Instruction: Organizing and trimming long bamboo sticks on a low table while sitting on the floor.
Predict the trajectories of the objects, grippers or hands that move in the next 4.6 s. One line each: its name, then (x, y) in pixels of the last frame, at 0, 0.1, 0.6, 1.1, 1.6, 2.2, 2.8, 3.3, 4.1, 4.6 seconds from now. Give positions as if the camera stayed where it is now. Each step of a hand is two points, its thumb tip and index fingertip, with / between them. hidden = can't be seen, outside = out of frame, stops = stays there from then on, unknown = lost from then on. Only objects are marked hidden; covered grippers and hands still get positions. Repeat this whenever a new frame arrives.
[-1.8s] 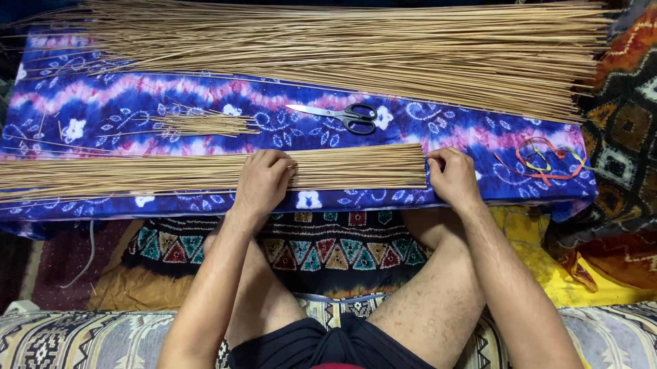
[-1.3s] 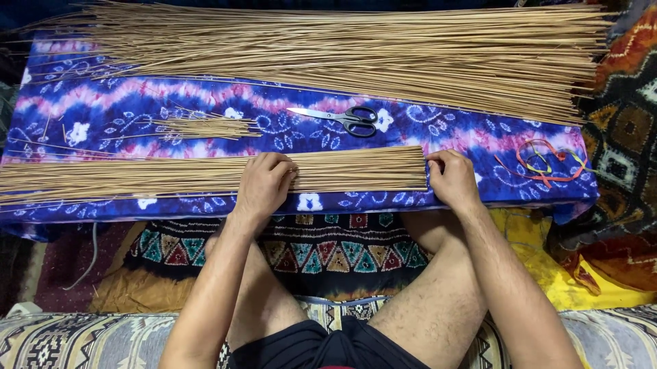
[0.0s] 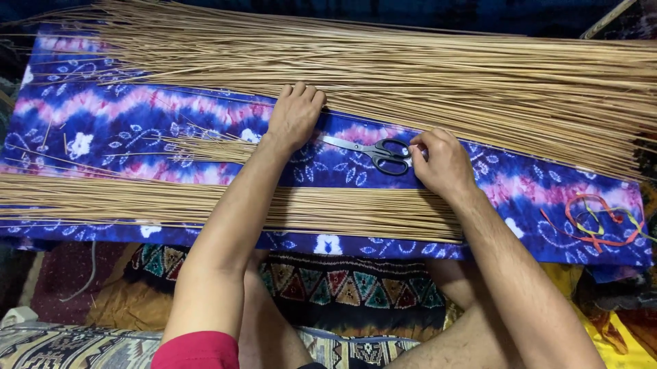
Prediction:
long thin bamboo stick: (344, 116) (342, 116) (360, 174) (347, 212) (309, 208) (248, 215) (203, 214) hidden hidden hidden
left hand: (316, 105)/(317, 102) (318, 105)/(318, 103) (340, 176)/(349, 175) (273, 215)/(289, 208) (322, 216)/(336, 214) (357, 223)/(365, 227) (317, 212)/(322, 216) (311, 207)/(320, 203) (320, 212)/(323, 213) (322, 197)/(322, 198)
right hand: (416, 152)/(415, 147) (418, 154)/(418, 148) (394, 182)/(398, 176) (431, 225)/(432, 221) (409, 216)/(409, 209) (398, 222)/(396, 214) (457, 215)/(457, 209) (463, 216)/(463, 208) (464, 221)/(464, 216) (468, 206)/(468, 201)

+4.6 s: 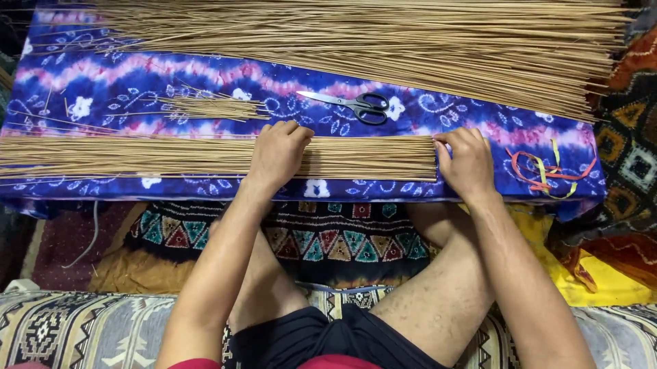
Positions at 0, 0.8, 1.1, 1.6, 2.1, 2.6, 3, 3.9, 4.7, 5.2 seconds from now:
left hand: (308, 137)/(308, 138) (301, 142)/(304, 141) (302, 144)/(304, 143) (303, 145)/(306, 142) (304, 148)/(305, 142) (300, 145)/(301, 140) (297, 148)/(301, 144) (298, 173)/(298, 175) (306, 178)/(308, 181) (311, 179)/(308, 185)
right hand: (438, 146)/(438, 141) (435, 151)/(433, 146) (434, 152)/(432, 147) (433, 153)/(432, 148) (432, 156)/(431, 150) (437, 157)/(431, 150) (438, 163)/(435, 155) (438, 160)/(437, 154) (438, 163)/(457, 145) (443, 163)/(457, 147)

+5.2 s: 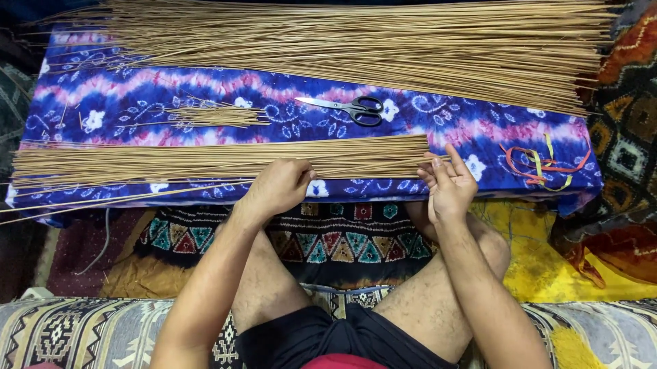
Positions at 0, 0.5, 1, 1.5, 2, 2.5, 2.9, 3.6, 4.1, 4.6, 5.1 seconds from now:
long thin bamboo stick: (221, 187) (229, 183) (293, 177) (324, 180) (371, 184) (411, 197) (421, 216) (421, 236) (403, 224) (404, 237) (438, 235)
left hand: (308, 178)/(306, 183) (309, 179)/(310, 182) (342, 185)/(334, 184) (320, 179)/(317, 180) (311, 178)/(308, 178) (336, 182)/(329, 180) (329, 182)/(325, 181) (327, 185)/(323, 185) (280, 165)/(277, 154) (250, 150)/(263, 135) (257, 161)/(266, 143)
right hand: (438, 161)/(452, 145) (432, 156)/(476, 131) (386, 189)/(379, 184) (380, 191)/(378, 186) (408, 192)/(404, 188) (379, 196)/(377, 192) (366, 199)/(361, 192) (348, 199)/(339, 191) (348, 195)/(337, 194) (329, 194)/(319, 194) (342, 194)/(331, 197)

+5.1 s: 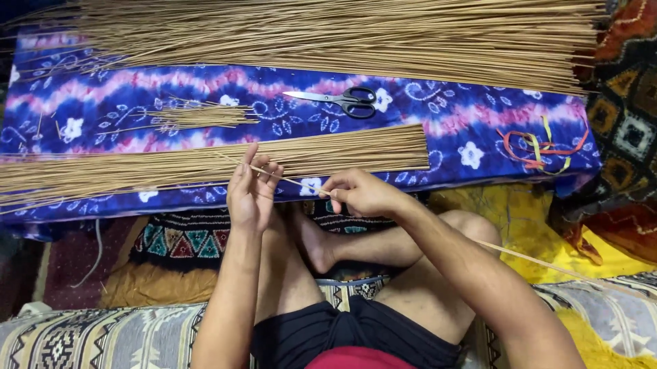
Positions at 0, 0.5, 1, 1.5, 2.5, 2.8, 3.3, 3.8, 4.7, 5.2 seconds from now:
black-handled scissors: (340, 100) (340, 100) (340, 100) (340, 100) (340, 100) (340, 100) (340, 100) (339, 103) (288, 108) (232, 110)
long thin bamboo stick: (436, 229) (419, 222) (417, 219) (400, 248) (400, 244) (384, 231) (370, 227) (374, 228) (335, 211) (305, 202)
left hand: (245, 165)/(253, 145) (249, 167)/(252, 150) (247, 168)/(249, 154) (245, 166)/(249, 151) (253, 163)/(258, 149) (253, 163)/(258, 149) (251, 163)/(258, 150) (261, 161)/(269, 148) (234, 159)/(240, 146) (228, 158)/(234, 145)
right hand: (336, 193)/(325, 197) (335, 193)/(324, 197) (331, 196)/(318, 198) (326, 205)/(312, 205) (329, 204)/(316, 204) (330, 205)/(317, 205) (351, 142)/(349, 136) (369, 115)/(368, 102) (299, 127)/(324, 116) (255, 122)/(276, 107)

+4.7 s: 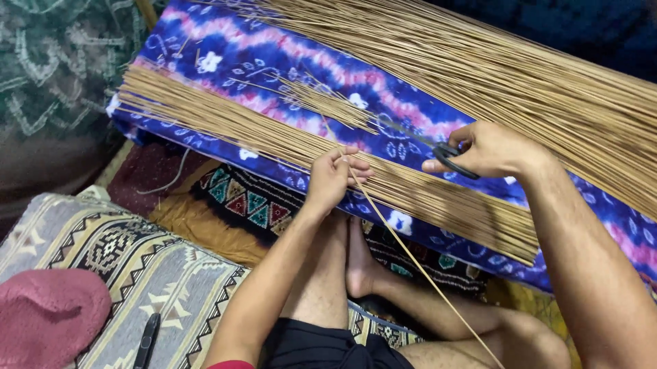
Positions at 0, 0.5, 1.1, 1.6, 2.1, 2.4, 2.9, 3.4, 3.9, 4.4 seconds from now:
black-handled scissors: (431, 146) (375, 121) (352, 109) (356, 107) (357, 110) (357, 111) (361, 114) (377, 118) (430, 119) (434, 129)
long thin bamboo stick: (413, 258) (388, 234) (375, 223) (373, 219) (373, 222) (370, 222) (370, 223) (381, 232) (398, 243) (447, 261)
left hand: (342, 160)/(352, 150) (336, 155)/(347, 145) (335, 153)/(347, 145) (334, 152)/(347, 145) (337, 154)/(350, 148) (336, 155)/(350, 151) (338, 156)/(352, 152) (350, 158)/(364, 154) (353, 158)/(366, 153) (356, 154)/(369, 147)
right hand: (432, 169)/(457, 166) (392, 143)/(418, 139) (368, 137)/(400, 121) (376, 127)/(402, 116) (377, 128)/(397, 121) (374, 129)/(396, 121) (374, 132)/(401, 120) (390, 139)/(414, 129) (451, 137)/(455, 124) (425, 222)/(421, 241)

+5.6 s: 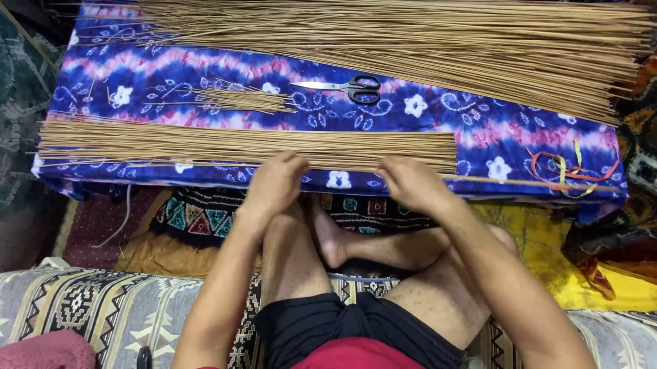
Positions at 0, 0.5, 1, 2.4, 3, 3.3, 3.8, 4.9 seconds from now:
long thin bamboo stick: (395, 172) (345, 171) (274, 162) hidden hidden hidden hidden hidden
left hand: (301, 169)/(306, 170) (345, 177)/(343, 174) (307, 168)/(305, 168) (307, 145)/(304, 145) (312, 139)/(309, 138) (316, 142)/(311, 140) (317, 145)/(314, 142) (309, 152)/(306, 138)
right hand: (384, 173)/(381, 173) (374, 174)/(374, 172) (415, 170)/(416, 168) (445, 152)/(451, 147) (454, 151)/(457, 142) (458, 151)/(459, 142) (456, 154)/(458, 146) (467, 159)/(468, 150)

